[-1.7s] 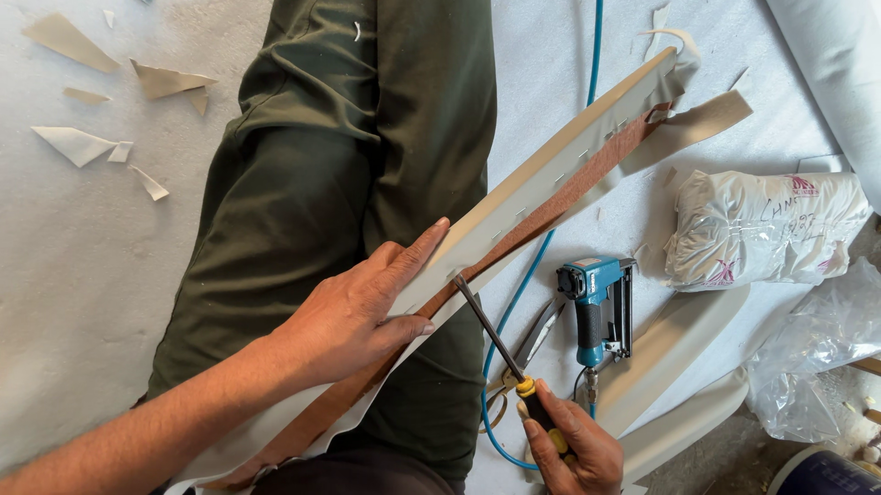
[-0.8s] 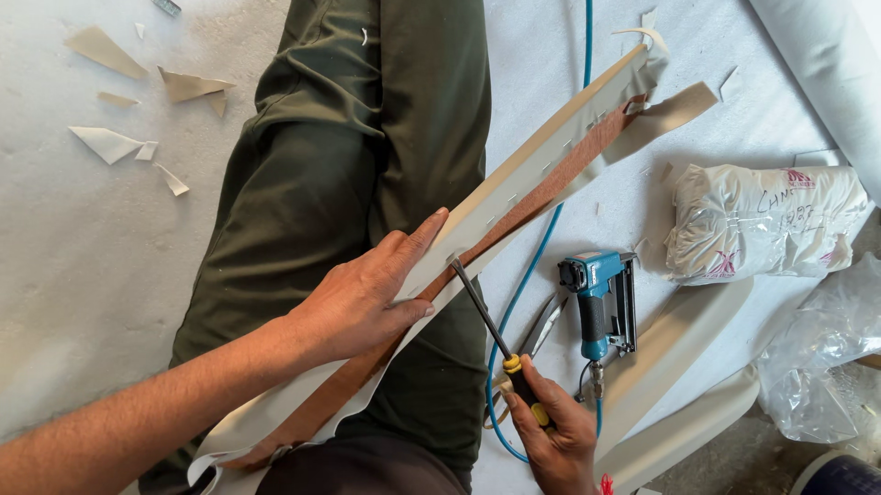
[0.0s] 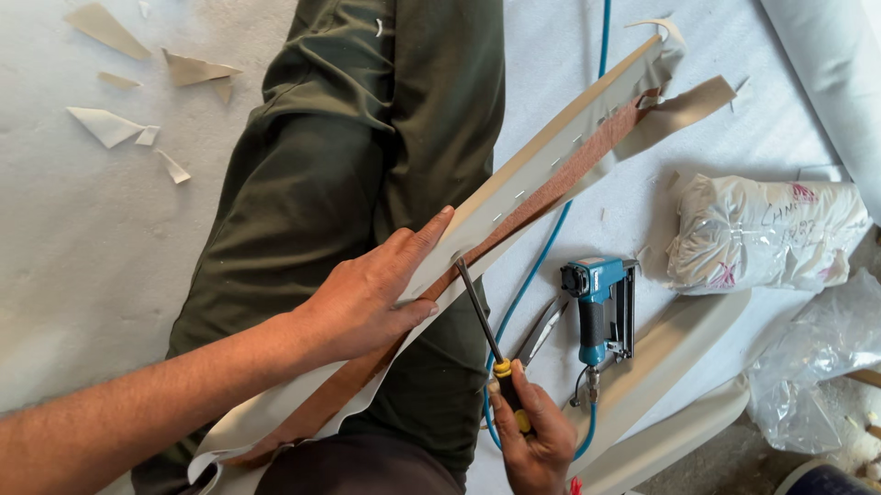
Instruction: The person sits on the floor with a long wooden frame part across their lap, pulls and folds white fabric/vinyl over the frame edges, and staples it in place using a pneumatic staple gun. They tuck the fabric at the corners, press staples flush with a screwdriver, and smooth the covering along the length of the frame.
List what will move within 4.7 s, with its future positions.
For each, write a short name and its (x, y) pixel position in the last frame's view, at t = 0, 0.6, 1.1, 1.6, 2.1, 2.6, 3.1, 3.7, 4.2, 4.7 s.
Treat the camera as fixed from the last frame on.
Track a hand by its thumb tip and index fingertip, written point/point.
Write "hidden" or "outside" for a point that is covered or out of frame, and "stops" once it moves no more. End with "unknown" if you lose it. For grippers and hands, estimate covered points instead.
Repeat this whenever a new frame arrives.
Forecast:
screwdriver with black and yellow handle: (497, 355) (495, 355) (489, 359) (500, 345) (510, 356) (505, 354) (529, 363) (511, 334) (489, 336) (499, 331)
right hand: (494, 400)/(514, 363) (493, 406)/(514, 368) (495, 405)/(508, 365) (498, 391)/(517, 353) (513, 395)/(533, 355) (508, 393)/(521, 356) (519, 389)/(541, 356) (515, 365)/(526, 335) (511, 358)/(484, 362) (505, 354)/(497, 349)

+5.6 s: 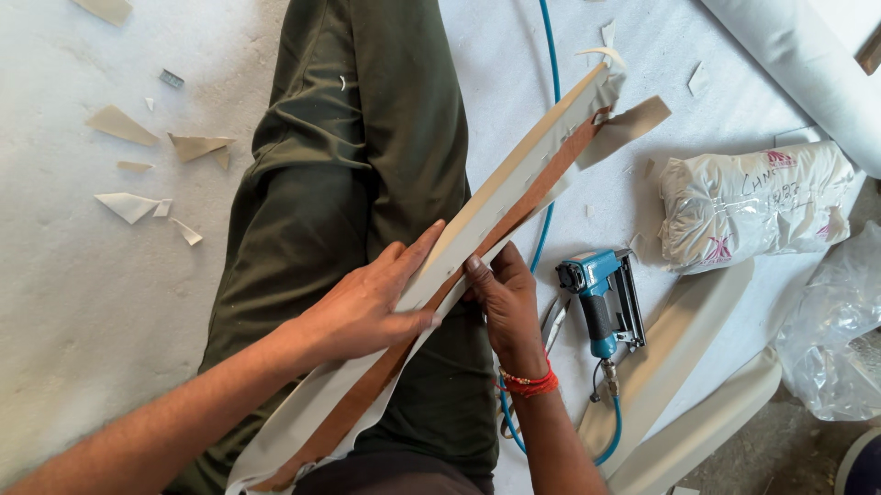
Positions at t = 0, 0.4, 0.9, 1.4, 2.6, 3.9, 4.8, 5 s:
long wooden frame part covered in white vinyl: (440, 282) (437, 281) (441, 297) (439, 299) (434, 288) (394, 259) (356, 248) (360, 253)
blue pneumatic staple gun: (600, 298) (600, 298) (602, 287) (636, 314) (615, 342) (569, 303) stops
left hand: (429, 326)/(431, 220) (428, 316)/(464, 244) (444, 318)/(469, 235) (440, 314)/(466, 234) (437, 313)/(455, 222) (368, 277)/(378, 224) (316, 389)/(284, 293) (321, 395)/(287, 305)
right hand: (472, 255)/(472, 239) (470, 259)/(473, 249) (576, 320)/(620, 286) (608, 329)/(615, 329) (569, 367)/(579, 365) (389, 345)/(390, 298) (357, 297)/(362, 266) (373, 311)/(381, 274)

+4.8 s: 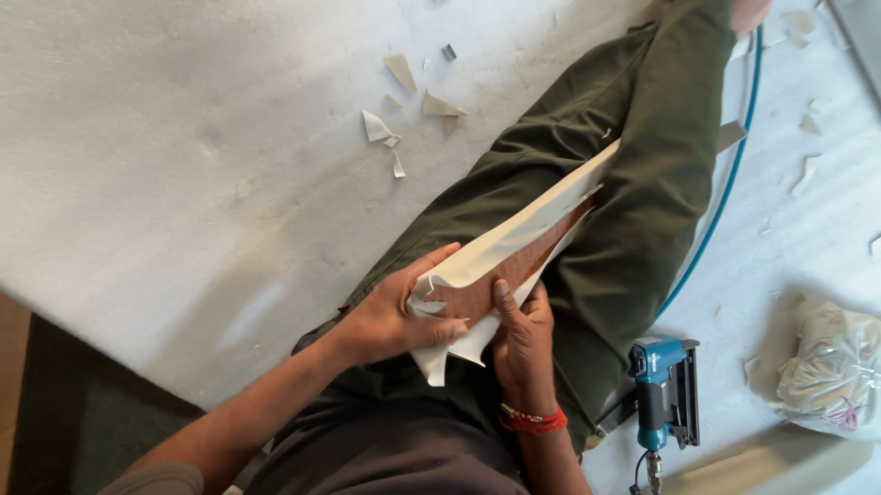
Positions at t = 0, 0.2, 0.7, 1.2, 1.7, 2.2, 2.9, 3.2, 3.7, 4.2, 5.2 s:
long wooden frame part covered in white vinyl: (530, 241) (534, 246) (536, 244) (533, 250) (533, 251) (522, 229) (526, 223) (521, 221) (519, 225) stops
blue pneumatic staple gun: (663, 389) (663, 389) (663, 389) (663, 389) (663, 389) (663, 389) (663, 389) (663, 389) (663, 389) (659, 374) (567, 338)
left hand: (462, 334)/(457, 247) (463, 342)/(457, 258) (444, 341)/(484, 250) (447, 349)/(497, 255) (485, 344)/(492, 261) (495, 203)/(495, 172) (521, 236)/(519, 177) (489, 216)/(503, 203) (486, 243)/(499, 230) (471, 262)/(521, 198) (490, 278)/(528, 194)
right hand: (504, 281)/(509, 260) (514, 299)/(524, 274) (532, 291)/(504, 292) (518, 288)/(499, 304) (531, 283)/(509, 291) (511, 264)/(494, 282) (507, 259)/(485, 269) (506, 254)/(486, 266) (497, 246)/(478, 260) (634, 386)/(695, 385) (541, 383)/(552, 362)

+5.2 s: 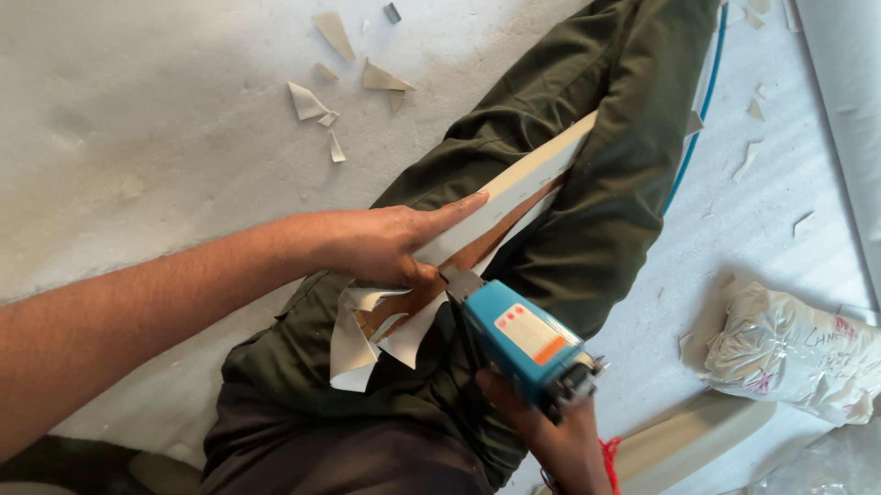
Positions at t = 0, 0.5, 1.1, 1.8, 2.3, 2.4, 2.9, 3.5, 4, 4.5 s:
long wooden frame part covered in white vinyl: (475, 231) (475, 231) (470, 234) (457, 233) (462, 223) (468, 222) (464, 216) (464, 217) (463, 218) (470, 215)
blue pneumatic staple gun: (520, 341) (542, 333) (659, 390) (622, 344) (609, 372) stops
left hand: (441, 283)/(482, 188) (427, 284)/(480, 191) (425, 284)/(482, 186) (327, 274)/(356, 242) (368, 313)/(354, 267) (369, 313)/(353, 266) (369, 308)/(357, 266) (372, 318)/(365, 271) (372, 316)/(363, 262) (383, 302)/(368, 246)
right hand: (493, 387)/(505, 361) (500, 356)/(516, 342) (582, 400)/(600, 381) (586, 353)/(633, 333) (509, 321)/(479, 328) (458, 290)/(416, 307) (411, 270)/(396, 299) (416, 278)/(401, 281) (386, 276)/(388, 301) (398, 290)/(395, 316)

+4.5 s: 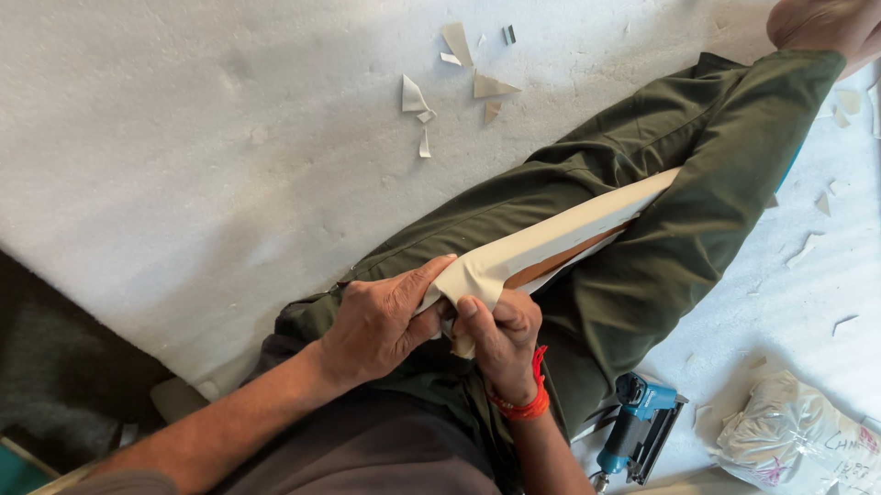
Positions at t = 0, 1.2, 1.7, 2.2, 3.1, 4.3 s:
blue pneumatic staple gun: (639, 422) (639, 422) (639, 422) (639, 422) (675, 475) (679, 475)
left hand: (453, 305)/(450, 249) (434, 331)/(443, 281) (445, 323)/(451, 288) (443, 317)/(449, 289) (447, 326)/(459, 286) (440, 322)/(459, 250)
right hand: (468, 297)/(455, 320) (447, 327)/(438, 327) (443, 330)/(435, 328) (578, 405)/(594, 401) (630, 469)/(634, 448) (609, 461)/(626, 456)

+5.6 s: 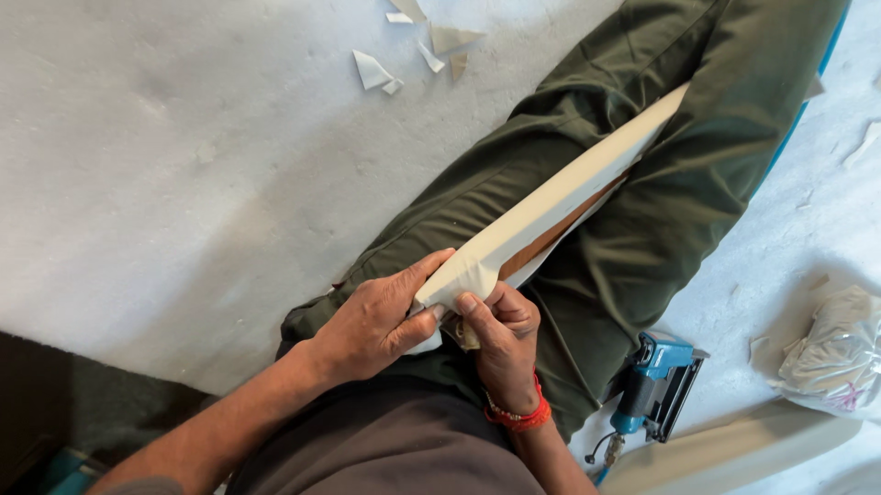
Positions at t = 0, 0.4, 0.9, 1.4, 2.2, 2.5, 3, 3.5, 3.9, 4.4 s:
long wooden frame part covered in white vinyl: (553, 203) (555, 207) (556, 209) (554, 211) (550, 221) (550, 220) (548, 217) stops
blue pneumatic staple gun: (658, 382) (658, 382) (658, 382) (658, 382) (665, 366) (771, 432) (553, 371) (557, 379) (549, 371) (540, 370)
left hand: (438, 314)/(447, 246) (452, 306)/(456, 245) (452, 313)/(462, 239) (462, 297)/(464, 262) (471, 312)/(471, 259) (472, 311)/(471, 258) (471, 312)/(467, 248) (470, 316)/(454, 233) (473, 319)/(447, 230) (466, 316)/(442, 216)
right hand: (469, 296)/(463, 309) (467, 299)/(458, 309) (464, 299)/(457, 316) (467, 303)/(455, 315) (635, 380)/(689, 369) (714, 423)/(717, 415) (517, 419)/(528, 409) (512, 422)/(521, 374) (508, 420)/(517, 372) (514, 420)/(519, 379)

